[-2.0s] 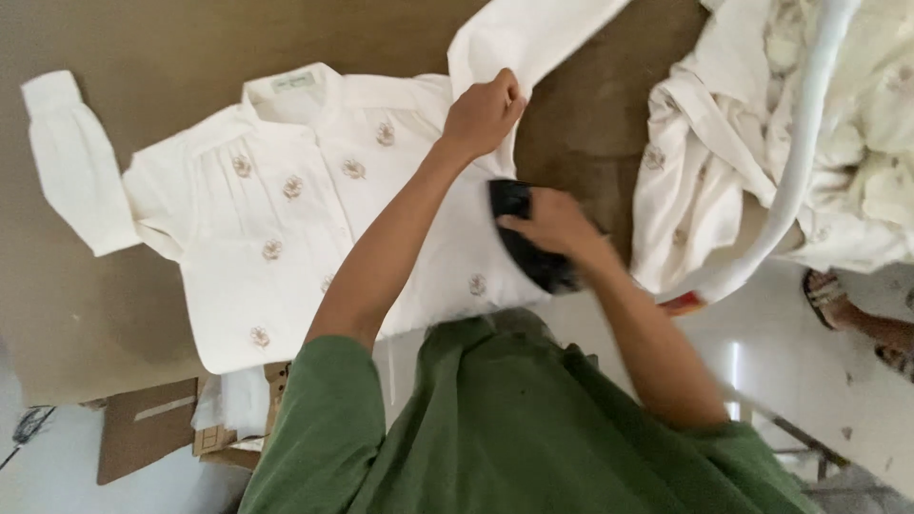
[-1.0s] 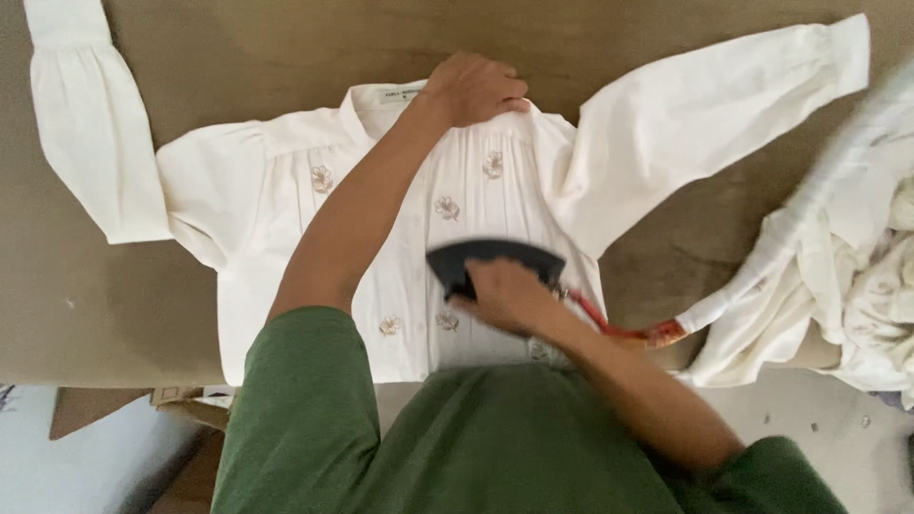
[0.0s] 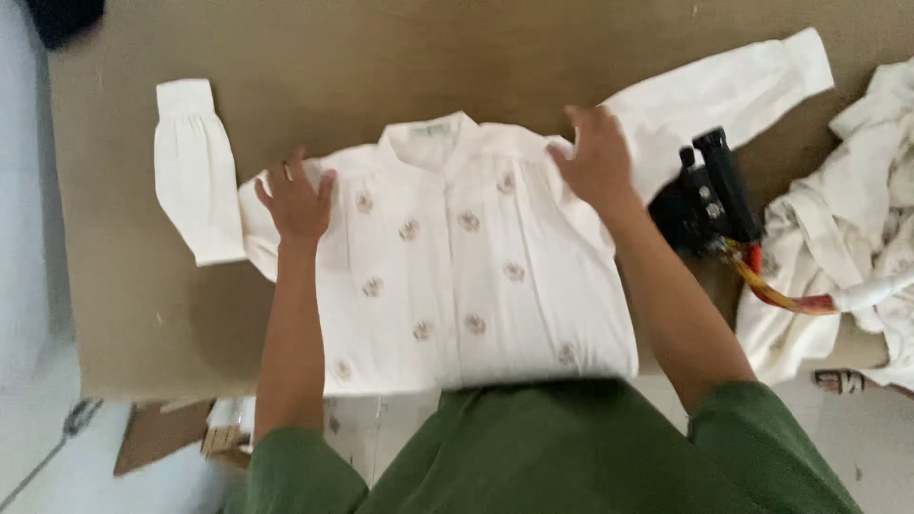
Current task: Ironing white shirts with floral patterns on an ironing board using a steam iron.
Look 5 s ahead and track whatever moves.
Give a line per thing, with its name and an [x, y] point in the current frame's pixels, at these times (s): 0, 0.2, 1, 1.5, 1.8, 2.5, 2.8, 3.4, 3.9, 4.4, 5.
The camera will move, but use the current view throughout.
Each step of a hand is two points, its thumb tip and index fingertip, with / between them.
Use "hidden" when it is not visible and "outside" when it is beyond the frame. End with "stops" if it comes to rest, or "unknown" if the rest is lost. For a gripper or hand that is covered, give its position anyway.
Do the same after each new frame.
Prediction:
black steam iron: [706, 204] [706, 204] [706, 204] [706, 204] [706, 204] [706, 204] [700, 256] [604, 152] [597, 353] [525, 391] [498, 245]
white floral shirt: [450, 293] [450, 297] [428, 169] [428, 169] [428, 169] [432, 193] [431, 184] stops
left hand: [335, 178]/[305, 163] [342, 148]/[326, 150] [309, 108]/[283, 76] [511, 303]/[515, 279] [528, 320]/[507, 291] [584, 315]/[572, 284] [659, 338]/[636, 285] [671, 379]/[650, 315] [482, 385]/[448, 353] [435, 396]/[411, 383] [496, 365]/[483, 333]
right hand: [559, 158]/[579, 122] [542, 139]/[552, 135] [740, 103]/[727, 99] [859, 31]/outside [596, 304]/[625, 290] [620, 336]/[636, 332] [695, 244]/[730, 233] [577, 121]/[616, 120] [570, 370]/[585, 330] [486, 423]/[497, 381] [457, 225]/[490, 219]

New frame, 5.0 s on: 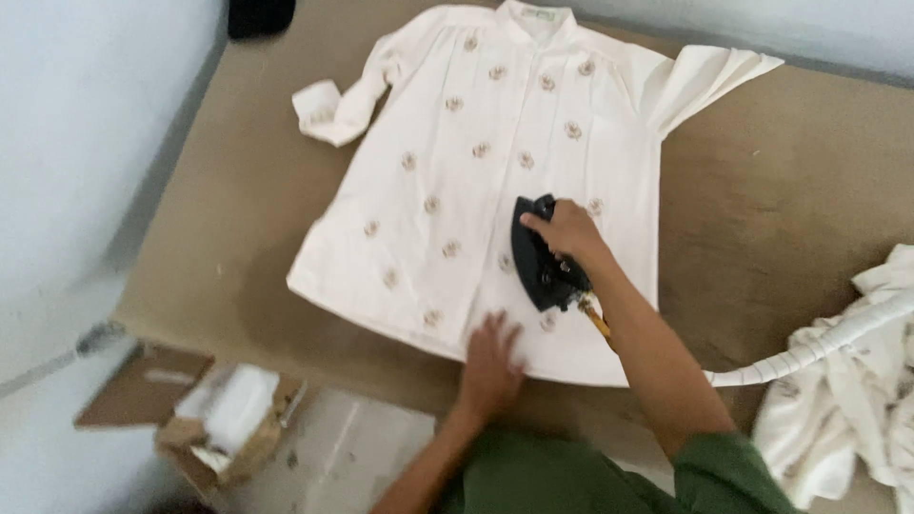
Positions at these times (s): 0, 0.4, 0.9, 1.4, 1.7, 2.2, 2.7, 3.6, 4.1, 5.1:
black steam iron: [546, 254] [512, 258] [572, 226] [580, 355] [568, 321] [568, 298] [537, 233] [431, 337] [338, 298] [331, 281]
left hand: [521, 361]/[515, 328] [501, 378]/[505, 355] [529, 404]/[537, 369] [481, 350]/[474, 338] [456, 333]/[455, 318] [449, 347]/[451, 341] [458, 356]/[463, 346] [328, 329]/[324, 291] [262, 281]/[272, 266] [322, 172]/[327, 168]
right hand: [520, 220]/[545, 228] [489, 216]/[510, 228] [549, 195]/[587, 194] [544, 357]/[566, 339] [539, 301]/[570, 282] [476, 359]/[486, 341] [525, 196]/[547, 219] [387, 330]/[420, 316] [283, 293]/[317, 282] [298, 256]/[333, 260]

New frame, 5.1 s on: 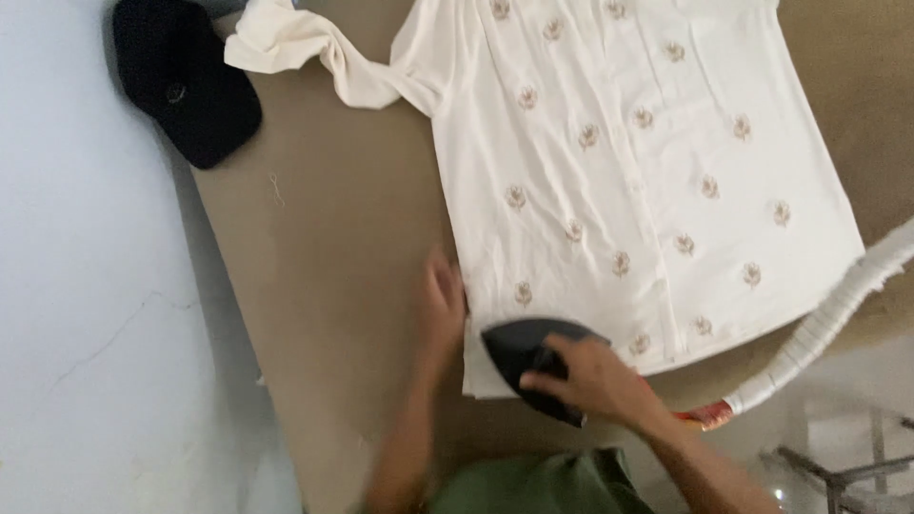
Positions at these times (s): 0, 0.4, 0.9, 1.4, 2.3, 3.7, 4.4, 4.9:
black steam iron: [546, 367] [473, 182] [497, 351] [607, 272] [589, 323] [882, 144] stops
white floral shirt: [628, 164] [626, 161] [655, 186] [646, 166] [674, 189] [607, 259] [575, 353] [637, 391]
left hand: [456, 263]/[433, 247] [480, 370]/[481, 394] [392, 272]/[398, 277] [457, 251]/[450, 253] [566, 330]/[545, 308] [488, 430]/[448, 428] [518, 333]/[487, 323] [830, 397]/[829, 393]
right hand: [522, 375]/[540, 349] [423, 175]/[459, 166] [457, 384]/[476, 354] [602, 234]/[621, 248] [576, 335]/[586, 310] [835, 380]/[834, 376] [749, 299]/[758, 276] [648, 512]/outside

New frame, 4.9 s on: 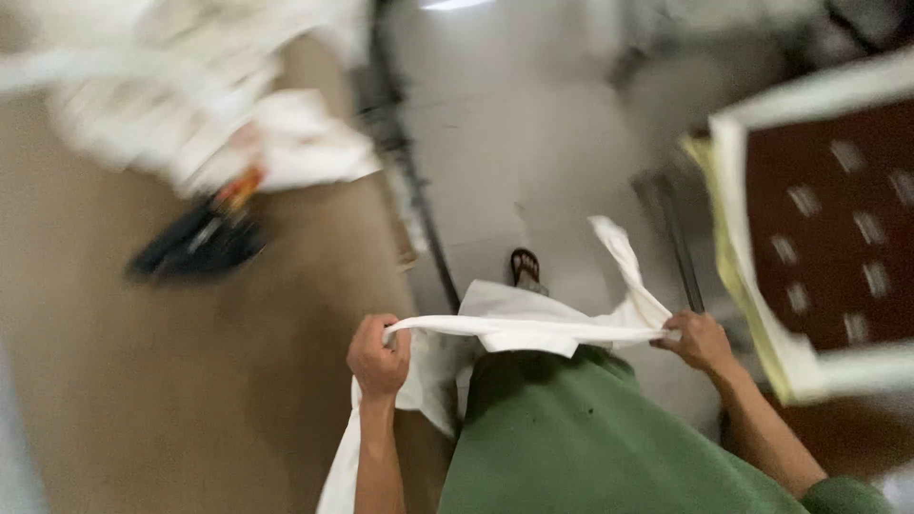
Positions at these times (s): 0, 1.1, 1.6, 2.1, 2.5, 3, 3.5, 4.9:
black steam iron: [200, 246] [200, 246] [200, 246] [200, 246] [200, 246] [248, 280] [192, 461] [173, 482]
white floral shirt: [521, 326] [896, 167] [911, 166] [911, 166] [911, 166] hidden hidden hidden
right hand: [649, 342]/[666, 323] outside [862, 198]/[895, 180] [751, 175]/[765, 146] [551, 198]/[540, 180] [219, 98]/[209, 35] [222, 271]/[224, 268] [255, 437]/[253, 441]

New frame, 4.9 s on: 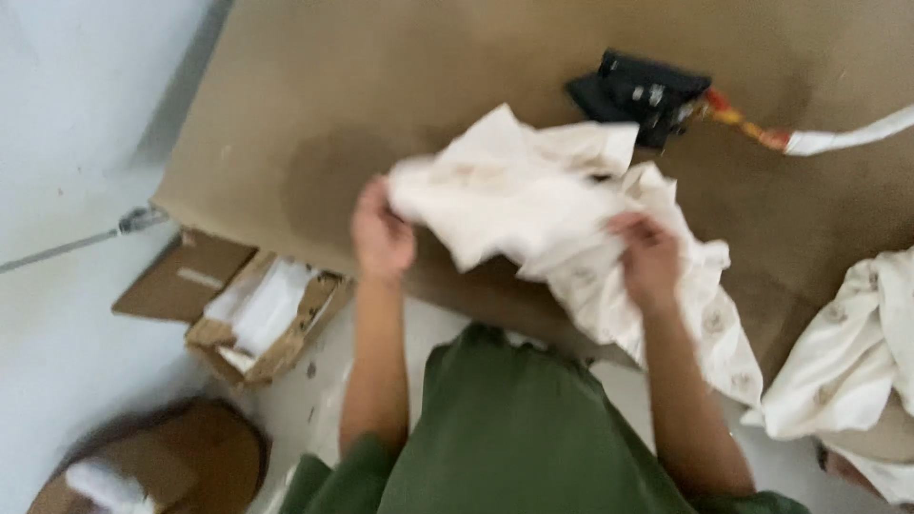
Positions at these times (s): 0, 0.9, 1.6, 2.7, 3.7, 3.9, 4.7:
white floral shirt: [564, 221] [592, 229] [603, 212] [527, 194] [512, 218] [520, 218] [510, 217]
left hand: [388, 181]/[389, 189] [583, 233]/[568, 227] [592, 291]/[598, 257] [315, 100]/[314, 117] [317, 160]/[319, 191] [311, 175]/[313, 200] [314, 168]/[307, 192]
right hand: [613, 229]/[613, 230] [641, 243]/[654, 233] [580, 271]/[585, 215] [732, 332]/[725, 316] [695, 258]/[698, 272] [729, 265]/[734, 280] [690, 290]/[703, 286]

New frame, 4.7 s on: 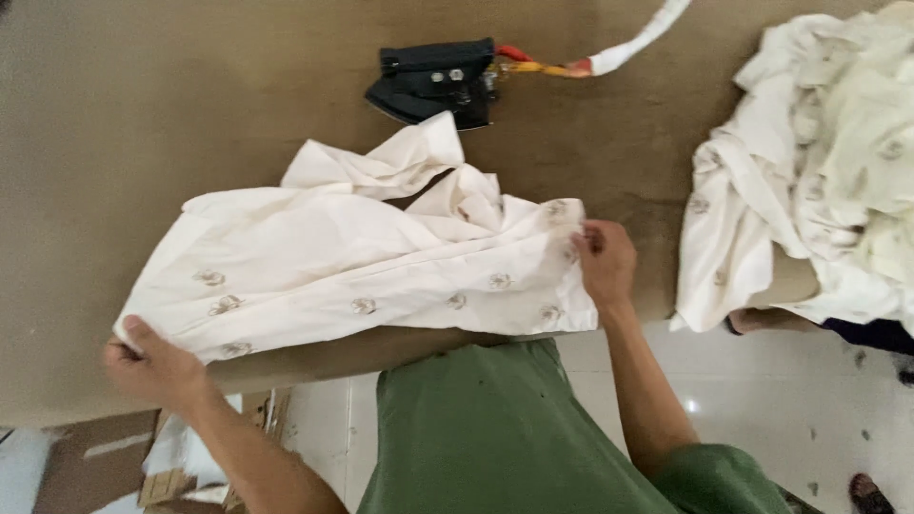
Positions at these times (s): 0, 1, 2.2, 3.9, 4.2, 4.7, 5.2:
white floral shirt: [364, 264] [376, 267] [403, 271] [283, 333] [302, 301] [274, 307] [281, 312]
left hand: [127, 320]/[144, 339] [127, 324]/[150, 352] [248, 324]/[263, 319] [215, 232]/[152, 217] [228, 240]/[201, 240] [181, 234]/[177, 258] [179, 226]/[164, 256]
right hand: [573, 233]/[582, 224] [575, 224]/[577, 236] [442, 258]/[440, 226] [590, 274]/[608, 221] [628, 268]/[648, 286] [616, 216]/[633, 237] [609, 226]/[608, 226]

